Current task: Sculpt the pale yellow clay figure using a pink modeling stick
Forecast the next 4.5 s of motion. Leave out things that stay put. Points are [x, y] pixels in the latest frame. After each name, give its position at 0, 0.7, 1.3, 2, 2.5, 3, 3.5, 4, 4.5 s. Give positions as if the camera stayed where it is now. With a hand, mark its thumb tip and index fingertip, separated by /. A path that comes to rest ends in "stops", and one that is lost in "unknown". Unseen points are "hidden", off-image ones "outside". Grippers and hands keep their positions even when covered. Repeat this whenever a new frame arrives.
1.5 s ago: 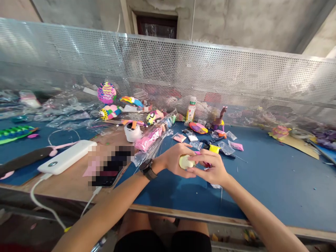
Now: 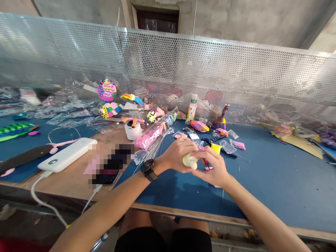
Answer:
pale yellow clay figure: [190, 161] [191, 149] [191, 149] [187, 156] [186, 153] [188, 154] [187, 159] [186, 155] [188, 154]
pink modeling stick: [206, 165] [204, 159] [205, 160] [206, 159] [205, 157] [205, 154] [210, 152] [207, 153] [209, 158]
left hand: [198, 168]/[198, 157] [194, 149]/[193, 144] [195, 150]/[194, 141] [194, 165]/[197, 161] [193, 164]/[195, 154] [198, 169]/[192, 163] [187, 134]/[198, 161] [184, 131]/[196, 154] [189, 142]/[192, 158]
right hand: [189, 167]/[191, 158] [193, 154]/[192, 149] [192, 154]/[192, 148] [191, 160]/[188, 154] [192, 157]/[188, 152] [191, 155]/[192, 153] [195, 148]/[197, 148] [193, 150]/[194, 149] [193, 155]/[193, 149]

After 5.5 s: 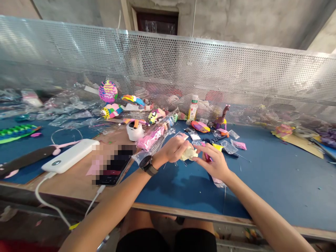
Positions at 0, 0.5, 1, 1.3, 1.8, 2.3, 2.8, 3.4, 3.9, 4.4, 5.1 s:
pale yellow clay figure: [188, 153] [184, 148] [184, 149] [185, 150] [187, 150] [186, 152] [181, 142] [183, 145] [187, 143] stops
pink modeling stick: [207, 158] hidden hidden hidden hidden [210, 160] [198, 164] hidden hidden hidden hidden
small pale yellow clay lump: hidden [193, 156] [193, 156] [193, 156] [193, 156] [193, 156] [193, 156] [201, 156] [196, 160] [199, 160] [203, 159]
left hand: [190, 142]/[190, 155] [180, 130]/[192, 150] [179, 139]/[191, 147] [181, 143]/[191, 146] [195, 167]/[191, 144] [191, 164]/[190, 151] [181, 152]/[184, 135] [183, 155]/[187, 138] [187, 154]/[189, 137] [188, 156]/[192, 139] [191, 154]/[194, 139]
right hand: [195, 157]/[192, 148] [194, 155]/[189, 150] [193, 158]/[187, 152] [190, 160]/[185, 152] [189, 156]/[189, 149] [200, 148]/[195, 154] [198, 153]/[201, 157] [195, 156]/[193, 152] [193, 159]/[192, 158] [192, 156]/[193, 158] [191, 154]/[196, 149]

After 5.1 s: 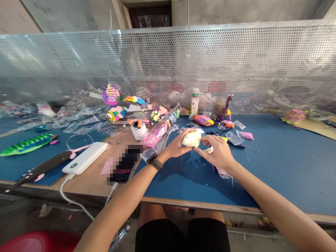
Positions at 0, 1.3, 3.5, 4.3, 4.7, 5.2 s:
pale yellow clay figure: [192, 139] [192, 144] [190, 148] stops
small clear bag of white clay: [199, 131] [199, 131] [200, 130] [201, 122] [197, 124] [197, 122]
left hand: [195, 149]/[197, 133] [192, 150]/[198, 136] [178, 134]/[184, 130] [198, 120]/[201, 121] [199, 124]/[193, 128] [203, 127]/[202, 129]
right hand: [195, 148]/[200, 143] [200, 153]/[196, 141] [197, 126]/[198, 125] [203, 124]/[202, 120] [202, 129]/[200, 130] [202, 131]/[200, 129]

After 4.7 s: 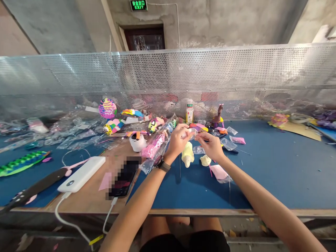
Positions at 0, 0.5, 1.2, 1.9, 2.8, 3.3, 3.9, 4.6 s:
left hand: [195, 132]/[189, 136] [198, 135]/[198, 137] [198, 136]/[197, 137] [197, 136]/[198, 137] [195, 137]/[197, 138] [195, 135]/[196, 136] [197, 140]/[198, 143] [195, 140]/[194, 146]
right hand: [197, 137]/[196, 138] [198, 138]/[196, 137] [198, 140]/[193, 135] [199, 140]/[194, 135] [198, 139]/[195, 137] [199, 138]/[195, 134] [199, 140]/[200, 145] [197, 143]/[199, 148]

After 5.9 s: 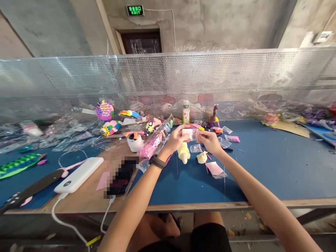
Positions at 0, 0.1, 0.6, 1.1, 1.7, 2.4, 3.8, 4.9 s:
small clear bag of white clay: [190, 134] [190, 134] [191, 137] [179, 128] [161, 159] stops
left hand: [191, 134]/[190, 128] [191, 133]/[190, 129] [195, 136]/[193, 136] [181, 125]/[179, 125] [183, 136]/[186, 141] [184, 132]/[181, 143] [174, 158]/[177, 158] [185, 155]/[188, 143]
right hand: [196, 135]/[196, 139] [196, 136]/[196, 140] [193, 137]/[193, 139] [204, 126]/[202, 128] [191, 138]/[189, 140] [195, 145]/[194, 147] [196, 154]/[194, 154] [194, 152]/[194, 154]

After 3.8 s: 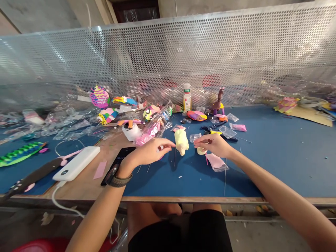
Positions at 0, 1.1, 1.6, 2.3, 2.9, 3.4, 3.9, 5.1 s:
pale yellow clay figure: [181, 141] [184, 140] [181, 135] [183, 135] [191, 146] stops
left hand: [171, 149]/[175, 148] [184, 145]/[188, 133] [185, 140]/[182, 130] [188, 140]/[184, 131] [196, 150]/[195, 140] stops
right hand: [195, 145]/[194, 145] [193, 143]/[194, 144] [196, 146]/[196, 144] [191, 151]/[192, 152] [193, 148]/[190, 150] [193, 148]/[187, 151] [194, 147]/[186, 149] [197, 157]/[190, 152]

